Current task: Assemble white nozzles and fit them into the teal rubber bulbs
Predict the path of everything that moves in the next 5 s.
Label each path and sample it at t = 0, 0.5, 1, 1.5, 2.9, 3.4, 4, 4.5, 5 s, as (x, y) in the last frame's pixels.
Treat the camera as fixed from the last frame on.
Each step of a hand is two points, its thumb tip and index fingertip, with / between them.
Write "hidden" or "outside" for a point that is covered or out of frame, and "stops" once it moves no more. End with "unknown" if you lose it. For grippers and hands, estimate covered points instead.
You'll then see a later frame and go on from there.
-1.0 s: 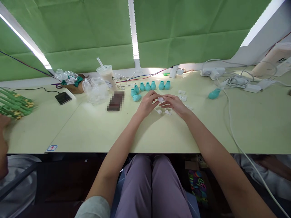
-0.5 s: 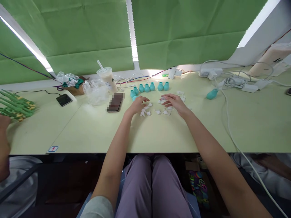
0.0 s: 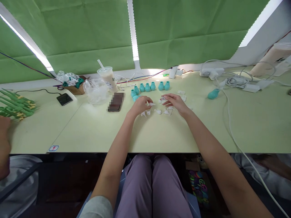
white nozzle base: (151, 104) (158, 101) (159, 101) (152, 105) hidden hidden hidden hidden hidden
left hand: (150, 106)/(152, 104) (157, 103)/(158, 100) (159, 102)/(160, 99) (151, 108)/(156, 106) (153, 110)/(154, 108) (148, 116)/(152, 113) (149, 114)/(150, 111) stops

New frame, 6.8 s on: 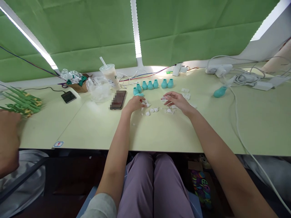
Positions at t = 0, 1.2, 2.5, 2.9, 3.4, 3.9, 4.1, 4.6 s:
translucent white nozzle tip: (164, 99) (164, 99) (166, 98) (166, 98) (176, 96) stops
white nozzle base: hidden (152, 105) (162, 100) (161, 100) (151, 101) hidden hidden hidden
left hand: (145, 106)/(145, 101) (147, 104)/(156, 103) (160, 100)/(160, 99) (161, 98)/(160, 98) (147, 101)/(150, 100) (167, 106)/(168, 102) (173, 109)/(172, 105) (173, 106)/(174, 103)
right hand: (165, 97)/(164, 97) (164, 97)/(164, 97) (166, 96)/(164, 96) (166, 95)/(164, 95) (175, 91)/(175, 91) stops

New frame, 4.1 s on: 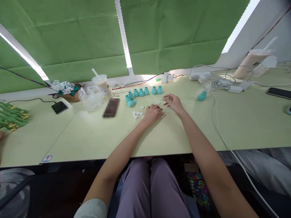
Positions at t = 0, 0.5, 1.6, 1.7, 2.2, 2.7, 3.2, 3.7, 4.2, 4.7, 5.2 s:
translucent white nozzle tip: (163, 101) (164, 101) (159, 99) (158, 101) (157, 101) (157, 102) (157, 103) (156, 105) (156, 104) stops
left hand: (163, 114)/(162, 110) (163, 112)/(163, 109) (157, 105)/(153, 102) (157, 105)/(152, 102) (154, 103)/(153, 101) (153, 104)/(153, 101) (151, 104)/(153, 102) (150, 105)/(154, 104) (151, 104)/(152, 102) stops
right hand: (163, 98)/(163, 98) (163, 98)/(163, 98) (162, 99)/(161, 97) (160, 100)/(160, 99) (156, 103)/(156, 100) (156, 103)/(155, 101) (155, 105)/(155, 102) (155, 107)/(155, 104) (155, 104)/(156, 101) stops

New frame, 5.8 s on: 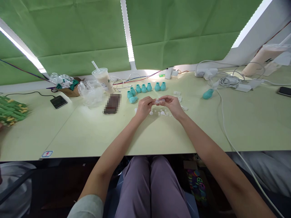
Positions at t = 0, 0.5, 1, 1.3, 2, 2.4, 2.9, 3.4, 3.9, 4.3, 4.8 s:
teal rubber bulb: (133, 100) (133, 100) (133, 100) (133, 100) (133, 100) (133, 100) (133, 100) (128, 100) (164, 92) (164, 96) (165, 101)
translucent white nozzle tip: (161, 101) (160, 102) (157, 100) (156, 101) (155, 99) (149, 94) (125, 84) (121, 90) (153, 100) (153, 102) (154, 105)
white nozzle base: (157, 102) (157, 102) (154, 100) (153, 101) (151, 99) (146, 96) (121, 86) (118, 91) (156, 98) (156, 100) (157, 103)
left hand: (155, 100)/(156, 103) (154, 101)/(157, 102) (154, 101)/(155, 99) (156, 102)/(156, 101) (158, 102)/(155, 98) (151, 97)/(147, 96) (124, 86)/(123, 83) (122, 88)/(117, 86) (154, 101)/(153, 98) (155, 102)/(152, 101) (156, 105)/(153, 105)
right hand: (159, 102)/(159, 100) (159, 102)/(159, 100) (159, 98)/(156, 97) (158, 100)/(156, 100) (158, 101)/(157, 99) (180, 92)/(177, 90) (163, 98)/(160, 94) (133, 102)/(127, 97) (166, 93)/(165, 88) (163, 96)/(163, 92) (161, 105)/(165, 99)

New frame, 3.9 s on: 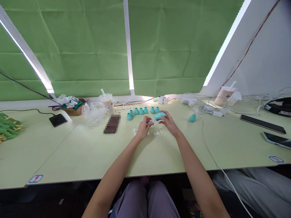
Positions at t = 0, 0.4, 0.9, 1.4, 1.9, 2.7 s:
teal rubber bulb: (160, 116) (160, 119) (161, 123) (161, 123) (160, 124) (187, 112)
left hand: (152, 123)/(151, 121) (153, 124)/(151, 123) (153, 127)/(152, 127) (153, 126)/(152, 126) (155, 127)/(153, 128) (146, 117)/(146, 113)
right hand: (162, 117)/(161, 113) (159, 120)/(159, 116) (158, 127)/(160, 122) (158, 126)/(160, 122) (156, 128)/(160, 123) (185, 112)/(188, 110)

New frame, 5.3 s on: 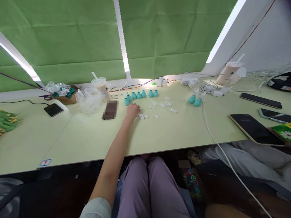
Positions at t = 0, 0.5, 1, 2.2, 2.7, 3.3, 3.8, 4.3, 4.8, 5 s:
left hand: (140, 110)/(140, 109) (141, 111)/(142, 108) (141, 109)/(142, 107) (144, 109)/(145, 107) (145, 110)/(145, 107) (144, 111)/(145, 107) (145, 110)/(146, 108) stops

